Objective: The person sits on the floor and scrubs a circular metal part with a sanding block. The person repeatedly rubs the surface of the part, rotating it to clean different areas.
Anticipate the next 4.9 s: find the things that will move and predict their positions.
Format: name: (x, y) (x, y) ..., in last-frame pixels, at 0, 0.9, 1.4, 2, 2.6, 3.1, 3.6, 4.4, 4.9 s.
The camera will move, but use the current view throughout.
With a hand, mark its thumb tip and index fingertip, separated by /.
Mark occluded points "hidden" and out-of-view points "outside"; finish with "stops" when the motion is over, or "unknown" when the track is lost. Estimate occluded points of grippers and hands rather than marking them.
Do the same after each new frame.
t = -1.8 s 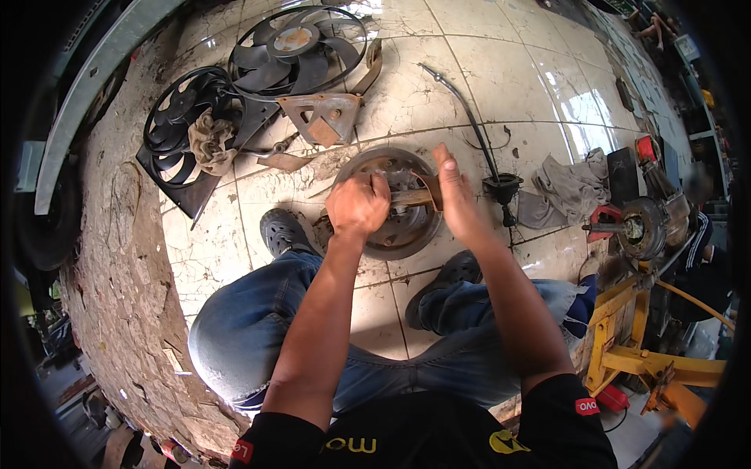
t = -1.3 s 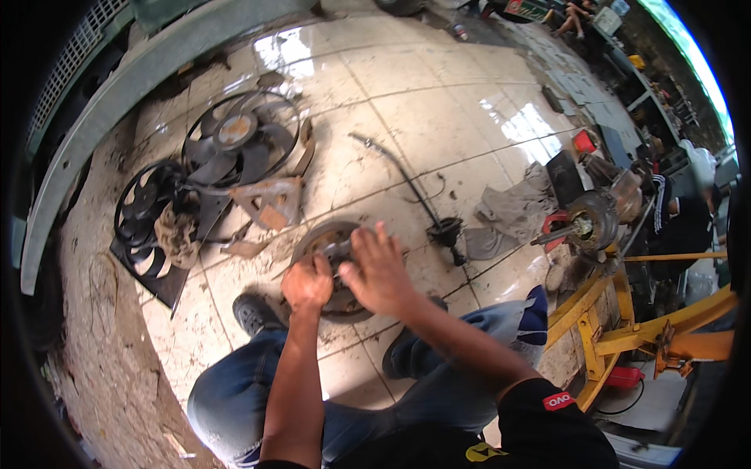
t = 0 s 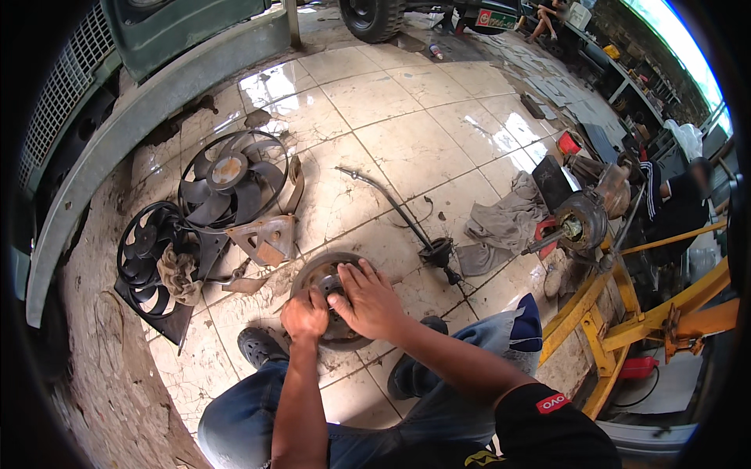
right hand: (332, 301)/(344, 266) (326, 313)/(338, 274) (327, 300)/(340, 265) (336, 296)/(350, 266) (335, 300)/(348, 264) (341, 286)/(355, 258) (338, 295)/(353, 261) (338, 297)/(354, 267) (336, 301)/(352, 263)

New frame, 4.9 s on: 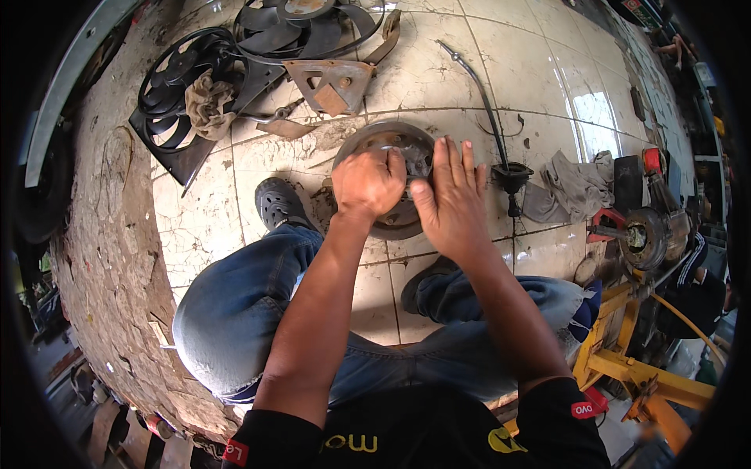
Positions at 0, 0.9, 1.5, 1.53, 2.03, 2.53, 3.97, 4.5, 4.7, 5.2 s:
long rusty metal bracket: (408, 183) (411, 185) (412, 189) (413, 190) (406, 202) (403, 198) (394, 200) (406, 183) (408, 183) (414, 176)
brown sandpaper piece: hidden (455, 180) (459, 178) (459, 175) (455, 188) (461, 192) (476, 201) (464, 176) (460, 167) (472, 171)
left hand: (393, 151)/(384, 171) (391, 152)/(383, 171) (387, 156)/(380, 173) (386, 159)/(379, 176) (370, 177)/(368, 198) (381, 174)/(377, 193) (372, 174)/(365, 193) (383, 151)/(375, 167) stops
right hand: (414, 183)/(444, 146) (446, 150)/(450, 139) (461, 153)/(456, 150) (466, 152)/(455, 153) (470, 168)/(453, 160) (421, 201)/(439, 163) (395, 206)/(423, 161) (443, 159)/(461, 138) (430, 177)/(452, 142) (465, 156)/(473, 137)

